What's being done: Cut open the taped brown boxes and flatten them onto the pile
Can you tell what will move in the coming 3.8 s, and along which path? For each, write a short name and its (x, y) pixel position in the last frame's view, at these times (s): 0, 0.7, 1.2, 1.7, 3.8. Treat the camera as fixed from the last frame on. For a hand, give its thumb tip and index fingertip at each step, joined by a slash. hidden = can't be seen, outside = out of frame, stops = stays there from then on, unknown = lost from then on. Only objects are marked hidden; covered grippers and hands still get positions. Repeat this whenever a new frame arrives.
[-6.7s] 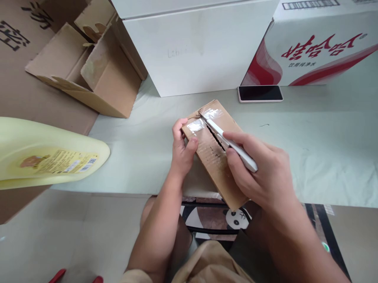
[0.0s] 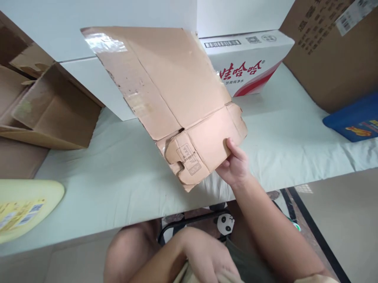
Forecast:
taped brown cardboard box: (168, 102) outside (281, 79) stops
brown cardboard box with handwriting: (47, 112) (47, 112) (47, 112) (47, 112) (169, 171)
left hand: outside outside/(216, 253) (207, 265)/(206, 240) outside/(165, 281) (3, 199)/(63, 191)
right hand: (228, 136)/(224, 148) (335, 112)/(342, 118) (262, 104)/(263, 102) (143, 135)/(137, 138) (202, 179)/(204, 186)

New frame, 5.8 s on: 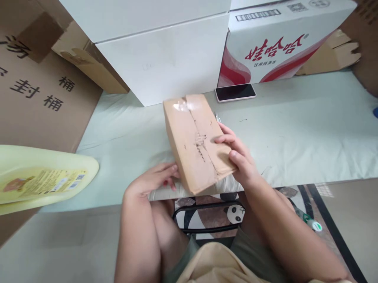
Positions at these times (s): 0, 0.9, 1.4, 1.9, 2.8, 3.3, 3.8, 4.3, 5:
brown cardboard box with handwriting: (198, 144) (187, 165) (189, 166) (185, 168) stops
white utility knife: (219, 120) (221, 131) (229, 116) (188, 156) (183, 154) (185, 158) (191, 155) (192, 156) (189, 161)
left hand: (179, 162)/(180, 167) (158, 150)/(152, 133) (158, 150)/(154, 134) (160, 151)/(157, 136) (161, 151)/(159, 140) (160, 150)/(158, 141) (160, 149)/(158, 141) (157, 147)/(157, 141) (156, 147)/(157, 142)
right hand: (225, 154)/(211, 144) (222, 146)/(223, 132) (235, 126)/(233, 124) (192, 160)/(181, 161) (190, 163)/(178, 162) (192, 165)/(179, 164) (197, 163)/(184, 160) (199, 164)/(185, 159) (193, 166)/(179, 158)

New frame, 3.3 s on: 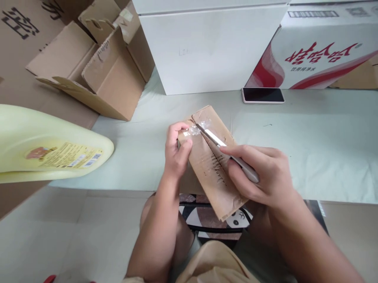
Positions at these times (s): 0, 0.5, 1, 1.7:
right hand: (233, 160)/(219, 157) (240, 158)/(223, 154) (241, 160)/(222, 152) (230, 161)/(214, 150)

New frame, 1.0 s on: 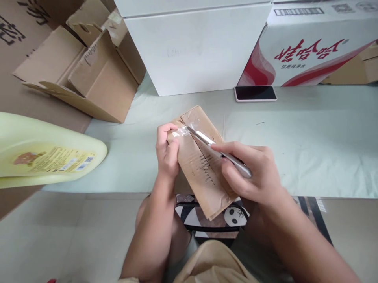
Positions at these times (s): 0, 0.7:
right hand: (227, 160)/(209, 153) (217, 161)/(201, 151)

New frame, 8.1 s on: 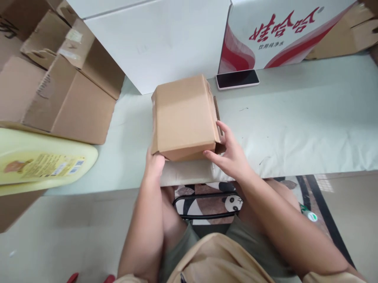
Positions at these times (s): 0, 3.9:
brown cardboard box with handwriting: (184, 118) (183, 153)
left hand: (167, 139)/(165, 133) (104, 150)/(125, 137)
right hand: (202, 150)/(213, 121) (246, 129)/(238, 126)

